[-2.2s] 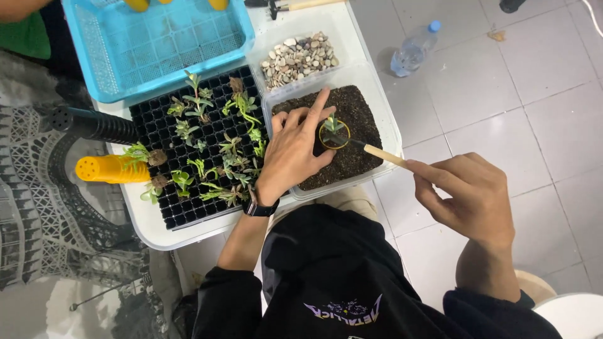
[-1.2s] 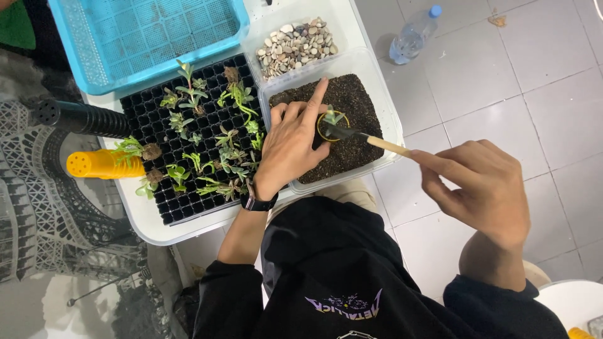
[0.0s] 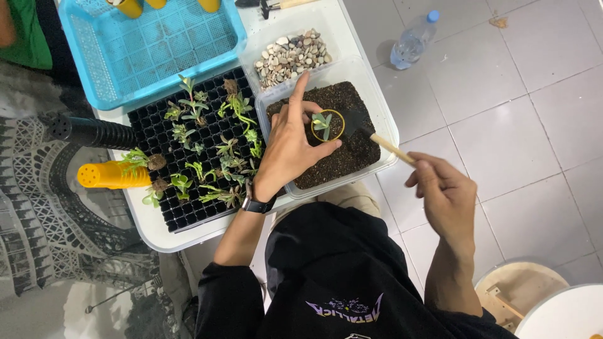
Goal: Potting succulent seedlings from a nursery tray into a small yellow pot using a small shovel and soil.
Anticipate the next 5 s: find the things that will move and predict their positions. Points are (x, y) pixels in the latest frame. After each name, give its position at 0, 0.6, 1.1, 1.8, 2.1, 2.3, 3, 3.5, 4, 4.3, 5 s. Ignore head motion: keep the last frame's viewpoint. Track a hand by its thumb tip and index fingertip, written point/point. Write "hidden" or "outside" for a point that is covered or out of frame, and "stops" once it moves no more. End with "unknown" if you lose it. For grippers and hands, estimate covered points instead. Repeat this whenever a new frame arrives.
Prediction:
small yellow pot with succulent: (327, 126) (326, 130) (323, 136) (321, 129) (328, 138) (330, 143) (313, 121) (313, 116) (308, 110) (309, 109) (307, 118)
small shovel with wooden handle: (388, 146) (383, 142) (388, 136) (394, 132) (387, 139) (389, 130) (395, 160) (379, 150) (366, 154) (366, 155) (377, 154)
left hand: (337, 144)/(305, 75) (330, 149)/(305, 77) (319, 155)/(307, 81) (332, 144)/(305, 79) (324, 155)/(325, 74) (322, 157)/(331, 75) (313, 139)/(301, 57) (320, 131)/(292, 49) (319, 121)/(276, 54) (319, 117)/(274, 52) (313, 133)/(287, 49)
right hand: (421, 162)/(410, 155) (416, 155)/(404, 149) (417, 154)/(405, 147) (430, 153)/(418, 142) (424, 147)/(412, 139) (431, 136)/(418, 130) (434, 152)/(423, 152) (419, 145)/(405, 141) (405, 148)/(390, 145) (403, 151)/(387, 147) (419, 140)/(403, 142)

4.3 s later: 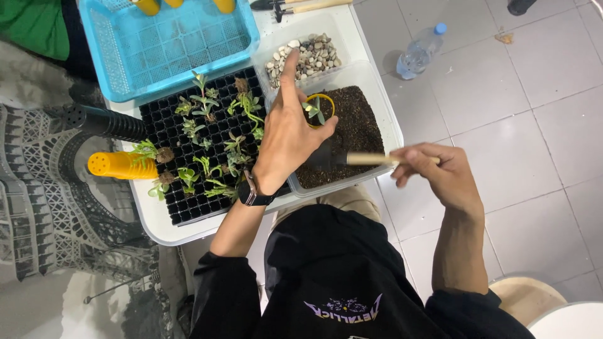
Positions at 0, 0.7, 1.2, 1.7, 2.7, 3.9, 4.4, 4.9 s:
small yellow pot with succulent: (319, 110) (317, 119) (315, 131) (313, 125) (323, 139) (319, 114) (316, 131) (322, 138)
small shovel with wooden handle: (373, 159) (384, 158) (384, 154) (403, 121) (387, 138) (408, 124) (380, 119) (375, 124)
left hand: (328, 119)/(289, 52) (322, 134)/(302, 50) (307, 151)/(308, 62) (315, 142)/(297, 61) (316, 158)/(312, 75) (331, 124)/(293, 66) (327, 143)/(302, 84) (326, 155)/(312, 93)
right hand: (411, 156)/(395, 152) (427, 146)/(411, 148) (428, 148)/(412, 148) (448, 146)/(433, 134) (426, 156)/(411, 147) (449, 148)/(434, 137) (412, 122)/(400, 122) (413, 94)/(417, 93)

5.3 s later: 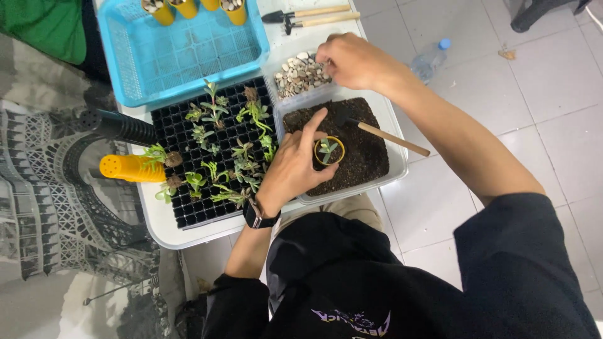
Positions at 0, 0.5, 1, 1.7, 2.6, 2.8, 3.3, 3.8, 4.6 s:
small yellow pot with succulent: (329, 151) (327, 151) (327, 152) (316, 138) (317, 129) stops
handful of small pale pebbles: hidden hidden hidden (318, 61) (322, 116) (319, 116) (319, 116) (321, 120) (327, 126)
left hand: (333, 166)/(321, 109) (329, 167)/(323, 113) (326, 168)/(325, 128) (326, 156)/(313, 127) (331, 142)/(309, 114) stops
right hand: (335, 67)/(322, 63) (317, 91)/(326, 78) (318, 81)/(320, 72) (322, 65)/(318, 66) (325, 118)/(324, 122) (324, 115)/(319, 117) (325, 118)/(317, 119) (325, 120)/(321, 120) (328, 121)/(326, 120)

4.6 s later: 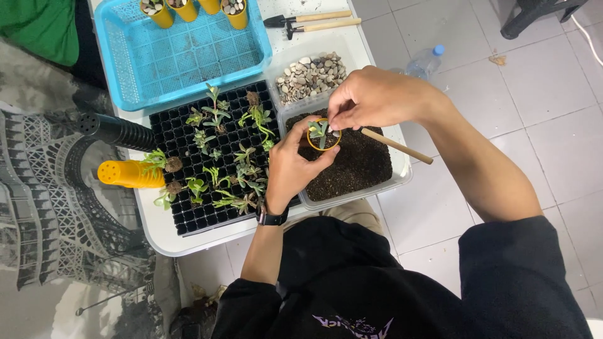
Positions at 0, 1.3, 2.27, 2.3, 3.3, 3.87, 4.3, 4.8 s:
handful of small pale pebbles: (332, 129) (334, 141) (333, 143) (333, 143) (343, 145) (341, 150) (352, 142) (336, 145)
left hand: (336, 148)/(316, 118) (346, 157)/(313, 131) (345, 156)/(308, 133) (345, 156)/(308, 133) (352, 165)/(316, 132) (332, 164)/(326, 127) (340, 156)/(317, 123) (346, 162)/(312, 133)
right hand: (333, 124)/(331, 123) (347, 137)/(334, 131) (351, 144)/(334, 136) (352, 144)/(335, 136) (346, 147)/(346, 139) (344, 145)/(343, 136) (355, 143)/(358, 135) (336, 147)/(341, 139)

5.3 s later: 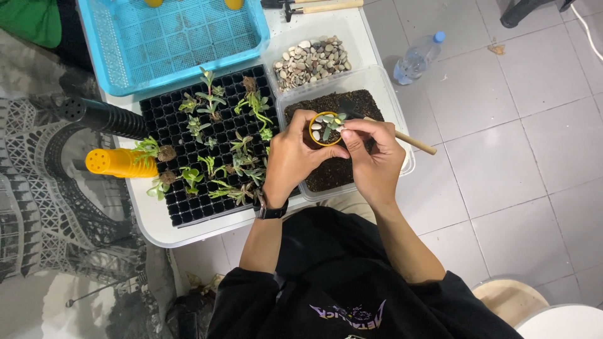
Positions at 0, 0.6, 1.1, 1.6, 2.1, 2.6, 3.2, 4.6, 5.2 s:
small yellow pot with succulent: (327, 129) (329, 129) (331, 131) (331, 130) (330, 129) (326, 125) (324, 129) (323, 127) (236, 45)
left hand: (349, 155)/(316, 120) (350, 156)/(319, 119) (350, 157)/(321, 119) (350, 157)/(321, 119) (348, 148)/(317, 117) (345, 143)/(313, 113) (350, 149)/(309, 122) (340, 135)/(309, 113) (265, 62)/(230, 28)
right hand: (342, 129)/(345, 123) (348, 125)/(352, 120) (346, 124)/(345, 118) (358, 119)/(356, 115) (346, 47)/(332, 46) (334, 44)/(333, 47) (391, 104)/(389, 92) (362, 83)/(363, 77) (335, 145)/(337, 139)

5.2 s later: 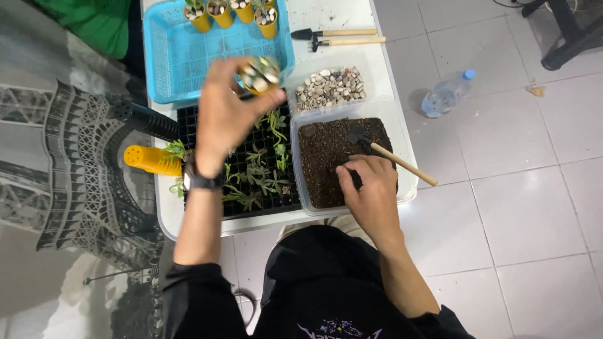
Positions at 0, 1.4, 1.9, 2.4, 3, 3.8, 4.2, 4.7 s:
small yellow pot with succulent: (259, 77) (238, 31) stops
left hand: (283, 93)/(257, 63) (250, 46)/(232, 26) (284, 51)/(287, 71) (306, 164)/(326, 142) (320, 246)/(326, 228) (324, 224)/(314, 206) (330, 220)/(317, 201) (168, 244)/(173, 233)
right hand: (339, 173)/(343, 168) (330, 174)/(335, 172) (342, 167)/(334, 160) (333, 184)/(350, 191) outside outside/(353, 315) (355, 293)/(307, 303) (372, 202)/(347, 217)

